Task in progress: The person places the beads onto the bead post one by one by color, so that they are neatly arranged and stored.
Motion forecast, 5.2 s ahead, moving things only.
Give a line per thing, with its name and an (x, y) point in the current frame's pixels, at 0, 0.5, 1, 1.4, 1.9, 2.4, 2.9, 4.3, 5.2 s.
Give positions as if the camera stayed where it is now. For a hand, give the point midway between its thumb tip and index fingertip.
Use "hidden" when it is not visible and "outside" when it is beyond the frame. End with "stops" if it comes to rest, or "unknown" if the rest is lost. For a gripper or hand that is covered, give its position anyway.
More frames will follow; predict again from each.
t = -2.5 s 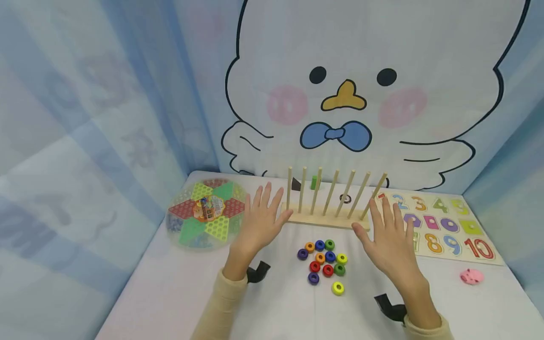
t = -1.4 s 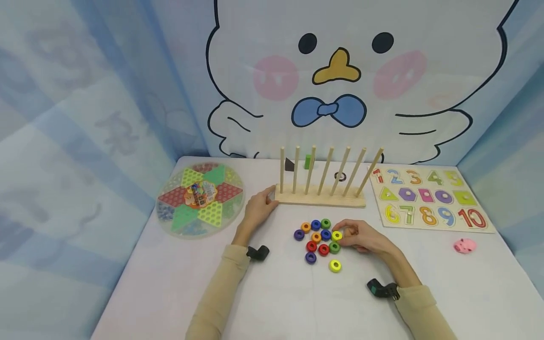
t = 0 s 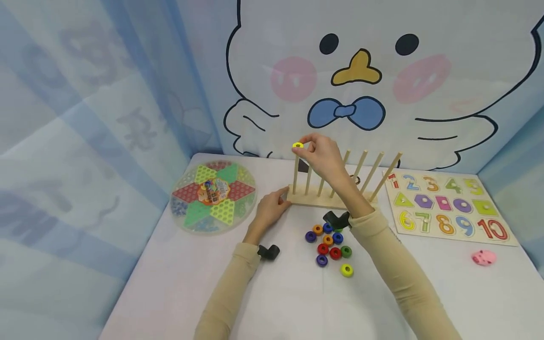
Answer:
yellow bead: (298, 145) (294, 192) stops
yellow bead: (347, 270) (347, 270) (347, 270) (346, 269) (344, 259) (318, 172) (298, 141) (294, 188) (294, 188)
green bead: (338, 229) (338, 229) (338, 229) (338, 229) (338, 229) (338, 229) (338, 229) (337, 225) (334, 194)
right hand: (298, 147) (311, 163) (339, 244) (339, 266) (337, 258) (312, 174) (293, 144) (338, 223) (335, 193)

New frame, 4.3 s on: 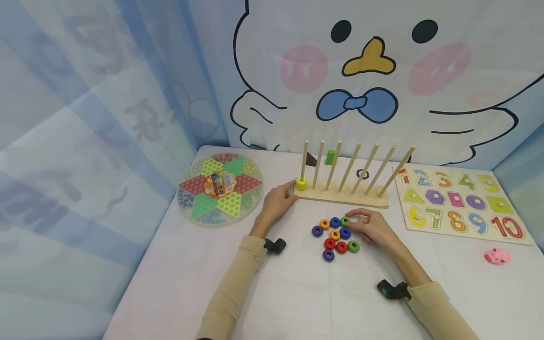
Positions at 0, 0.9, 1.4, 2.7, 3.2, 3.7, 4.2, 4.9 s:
green bead: (345, 221) (342, 189) (333, 132) (313, 187) stops
green bead: (354, 246) (354, 246) (354, 246) (354, 246) (353, 244) (344, 192) (326, 136) (314, 182)
right hand: (346, 219) (344, 188) (336, 134) (350, 219) (351, 243) (341, 193) (325, 139) (335, 149)

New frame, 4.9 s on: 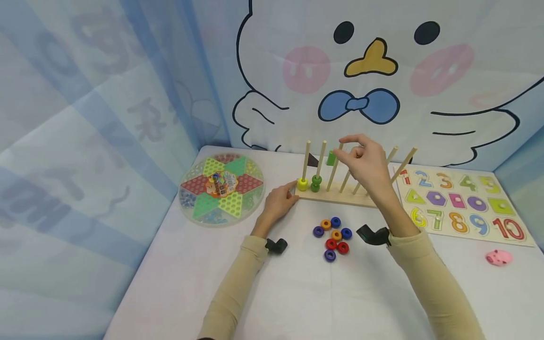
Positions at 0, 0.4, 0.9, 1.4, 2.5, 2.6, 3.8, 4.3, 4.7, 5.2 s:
blue bead: (347, 233) (347, 233) (347, 233) (348, 212) (343, 141) (342, 142) (328, 189) stops
blue bead: (336, 222) (336, 222) (336, 222) (336, 222) (336, 222) (336, 222) (336, 221) (337, 212) (346, 158) (343, 138)
right hand: (337, 149) (345, 201) (346, 231) (347, 210) (342, 142) (342, 143) (336, 221) (337, 210) (346, 160) (344, 139)

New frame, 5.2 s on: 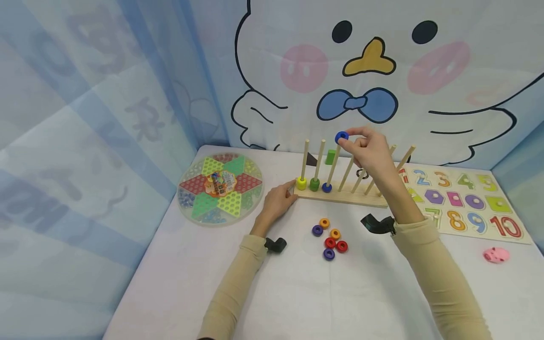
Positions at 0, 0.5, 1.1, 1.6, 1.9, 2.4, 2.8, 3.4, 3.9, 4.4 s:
blue bead: (342, 137) (328, 183) stops
orange bead: (335, 234) (335, 234) (335, 234) (335, 231) (339, 210) (362, 137) (362, 139) (340, 189) stops
right hand: (343, 138) (345, 147) (336, 217) (335, 231) (339, 210) (361, 140) (361, 139) (362, 155) (328, 208) (323, 220)

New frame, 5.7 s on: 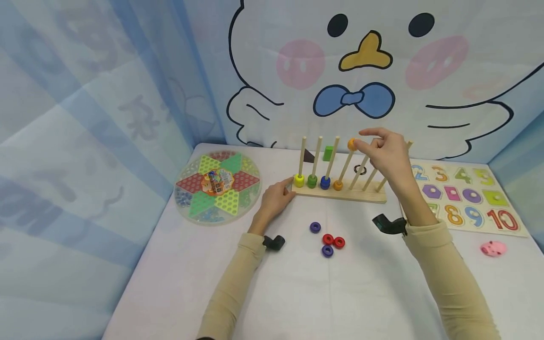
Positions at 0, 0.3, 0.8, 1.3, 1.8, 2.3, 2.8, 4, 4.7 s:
orange bead: (353, 144) (340, 181) stops
red bead: (339, 243) (339, 243) (339, 243) (340, 241) (364, 169) (377, 136) (351, 186) stops
red bead: (328, 239) (328, 239) (328, 239) (328, 239) (328, 239) (328, 239) (328, 239) (327, 237) (366, 161)
right hand: (358, 138) (357, 159) (339, 222) (339, 240) (363, 170) (376, 136) (376, 145) (326, 236) (365, 162)

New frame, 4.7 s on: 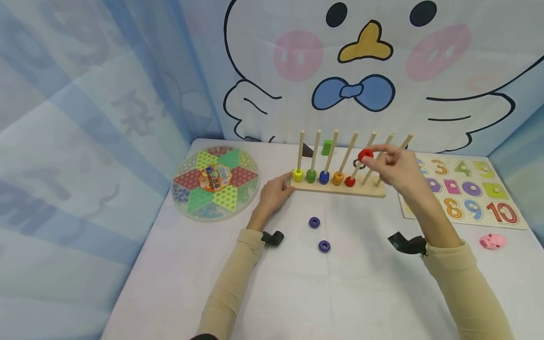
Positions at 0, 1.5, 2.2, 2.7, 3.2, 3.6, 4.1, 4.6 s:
red bead: (366, 156) (352, 177) stops
purple bead: (314, 222) (314, 222) (315, 223) (345, 185) (401, 124) (392, 134) (363, 183) (363, 183)
right hand: (365, 157) (326, 194) (313, 223) (341, 185) (394, 128) (390, 134) (365, 174) (326, 242)

